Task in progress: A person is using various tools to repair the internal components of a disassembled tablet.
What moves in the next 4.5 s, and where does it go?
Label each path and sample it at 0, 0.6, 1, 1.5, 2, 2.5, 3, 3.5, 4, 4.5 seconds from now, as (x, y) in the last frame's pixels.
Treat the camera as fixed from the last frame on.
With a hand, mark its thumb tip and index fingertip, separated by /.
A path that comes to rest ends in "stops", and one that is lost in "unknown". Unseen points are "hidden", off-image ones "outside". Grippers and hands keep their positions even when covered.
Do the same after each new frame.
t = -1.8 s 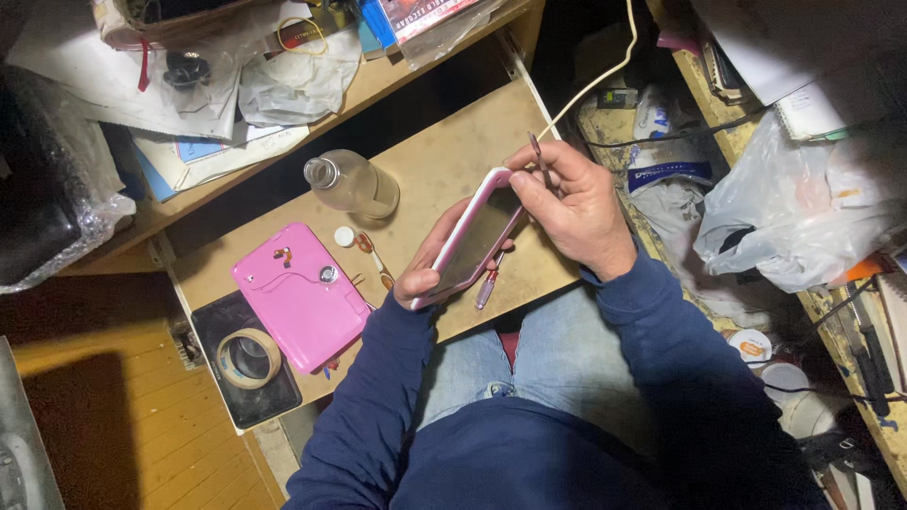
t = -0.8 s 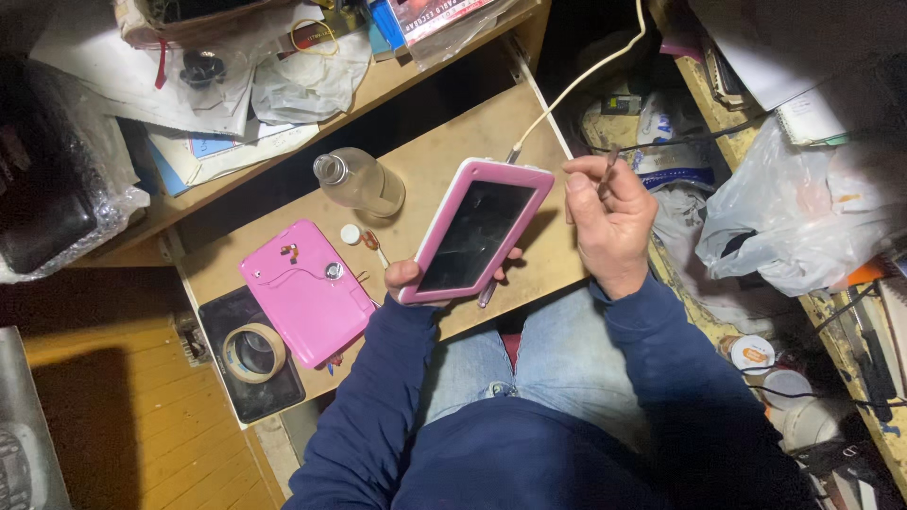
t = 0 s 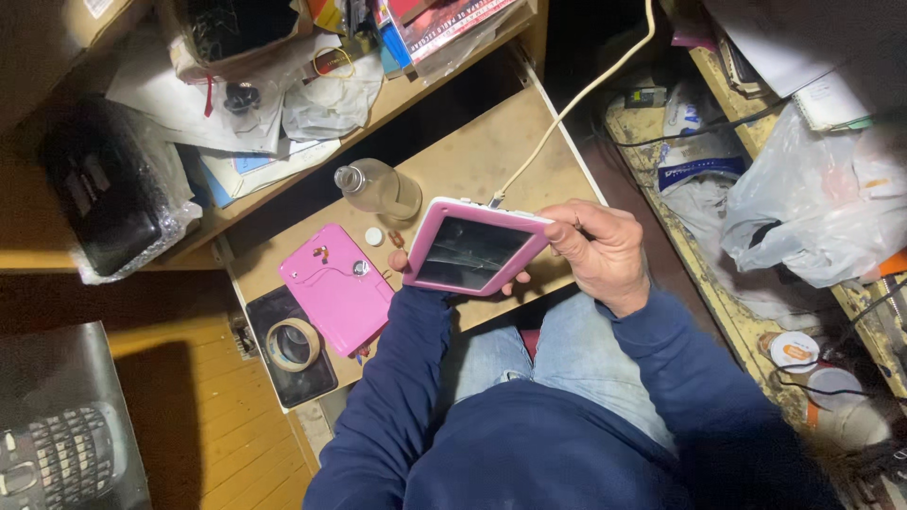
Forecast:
pink and white opened tablet: (476, 248) (479, 234) (492, 223) (497, 208) (499, 195) (504, 187) (506, 189) stops
cream charging cable: (584, 92) (576, 80) (590, 60) (595, 98) (612, 120) (617, 114) (594, 120) stops
metal tweezers: (585, 234) (568, 167) (601, 179) (594, 233) (587, 230) (581, 228) (576, 226) (570, 234) (569, 234) (603, 225)
left hand: (413, 250)/(513, 222) (418, 269)/(499, 215) (465, 260)/(473, 248) (470, 212)/(470, 163) (478, 198)/(472, 153) (487, 190)/(480, 147) (493, 193)/(486, 148) (498, 199)/(486, 151) stops
right hand: (540, 220)/(533, 222) (546, 180)/(535, 178) (557, 179)/(551, 175) (546, 211)/(548, 191) (551, 210)/(550, 192) (550, 200)/(550, 185) (551, 205)/(546, 190) (548, 211)/(545, 195) (548, 209)/(546, 193) (555, 208)/(570, 189)

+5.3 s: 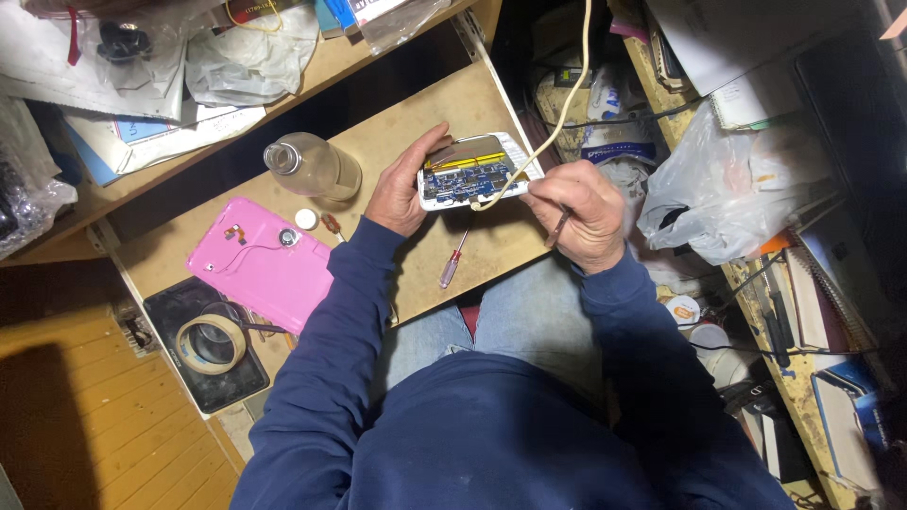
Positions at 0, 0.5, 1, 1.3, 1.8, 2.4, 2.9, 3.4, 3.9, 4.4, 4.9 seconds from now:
pink and white opened tablet: (476, 171) (477, 169) (482, 167) (481, 170) (486, 176) (498, 177) (497, 180) (482, 178) (488, 176) (457, 175) (444, 182)
cream charging cable: (567, 106) (571, 95) (662, 124) (669, 97) (671, 85) (575, 68) (494, 65) (519, 37) (551, 21) (571, 42) (634, 91)
metal tweezers: (557, 228) (563, 186) hidden hidden hidden hidden hidden hidden (566, 174) (566, 186) (589, 195)
left hand: (457, 181)/(446, 127) (458, 180)/(446, 124) (439, 174)/(447, 139) (440, 184)/(437, 161) (417, 192)/(424, 170) (424, 212)/(432, 200) (461, 231)/(468, 206) (439, 217)/(457, 191) (408, 198)/(433, 178) (357, 180)/(385, 159) (331, 162)/(361, 166)
right hand: (523, 192)/(529, 187) (523, 184)/(536, 163) (532, 184)/(536, 160) (546, 173)/(544, 152) (578, 160)/(576, 148) (550, 154)/(537, 128) (529, 163)/(482, 132) (543, 153)/(503, 174) (539, 161)/(530, 193) (529, 176)/(528, 205) (538, 189)/(530, 220)

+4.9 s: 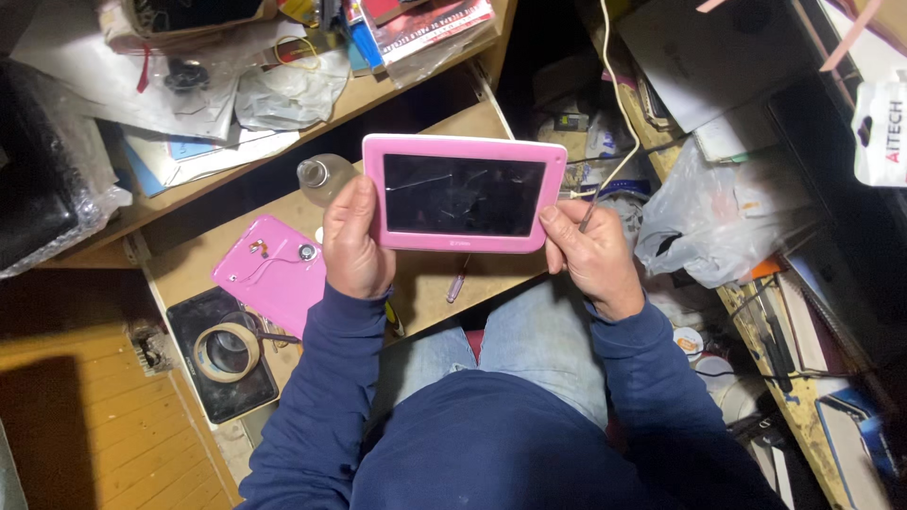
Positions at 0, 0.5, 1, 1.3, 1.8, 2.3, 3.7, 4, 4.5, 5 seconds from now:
pink and white opened tablet: (462, 194) (466, 199) (483, 188) (484, 196) (498, 208) (501, 219) (446, 235) (452, 247) (449, 254) (391, 252)
cream charging cable: (625, 116) (650, 122) (671, 108) (684, 109) (691, 101) (666, 90) (477, 70) (484, 79) (494, 93) (418, 126)
metal tweezers: (590, 210) (593, 212) (608, 206) (600, 211) (597, 221) (596, 223) hidden (566, 207) (554, 226) (527, 213)
left hand: (368, 171)/(393, 175) (371, 181)/(391, 173) (423, 196)/(390, 149) (465, 224)/(396, 147) (512, 284)/(465, 150) (508, 300)/(479, 161) (374, 240)/(501, 228) (383, 243)/(508, 242) (376, 240)/(497, 251) (350, 265)/(360, 270)
right hand: (544, 205)/(537, 232) (549, 204)/(532, 214) (554, 198)/(543, 195) (548, 208)/(539, 202) (552, 226)/(542, 212) (551, 230)/(534, 208) (541, 208)/(538, 189) (518, 214)/(510, 201) (513, 228)/(508, 222) (488, 224)/(484, 223)

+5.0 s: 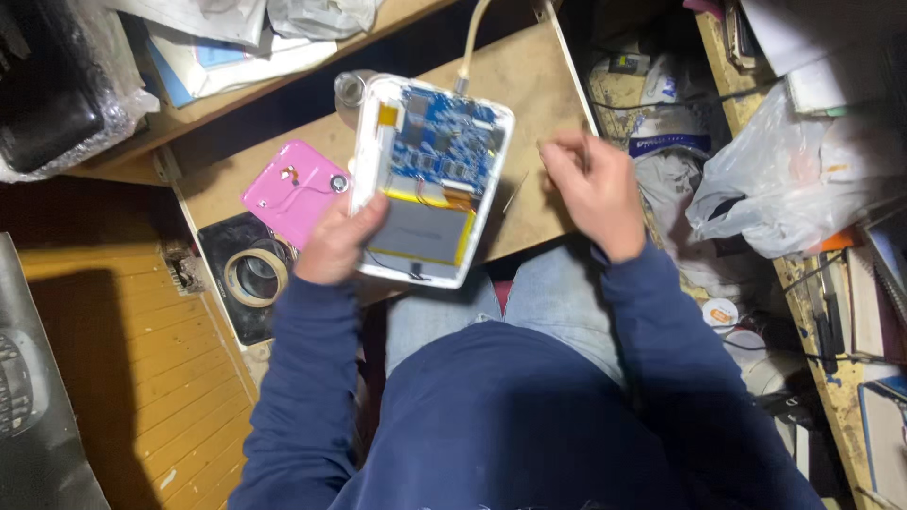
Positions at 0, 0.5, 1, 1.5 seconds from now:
pink and white opened tablet: (429, 181) (439, 183) (485, 184) (509, 161)
cream charging cable: (473, 31) (516, 40) (611, 49) (638, 67)
metal tweezers: (584, 150) (510, 213) (612, 165) (612, 159)
small screwdriver with clear red handle: (507, 205) (514, 223) (612, 183) (627, 171)
left hand: (384, 192)/(394, 199) (390, 173)/(417, 159) (469, 155)/(484, 157) (515, 137)/(496, 127)
right hand: (537, 160)/(533, 158) (500, 219)/(517, 215) (612, 191)/(609, 165) (613, 177)/(593, 179)

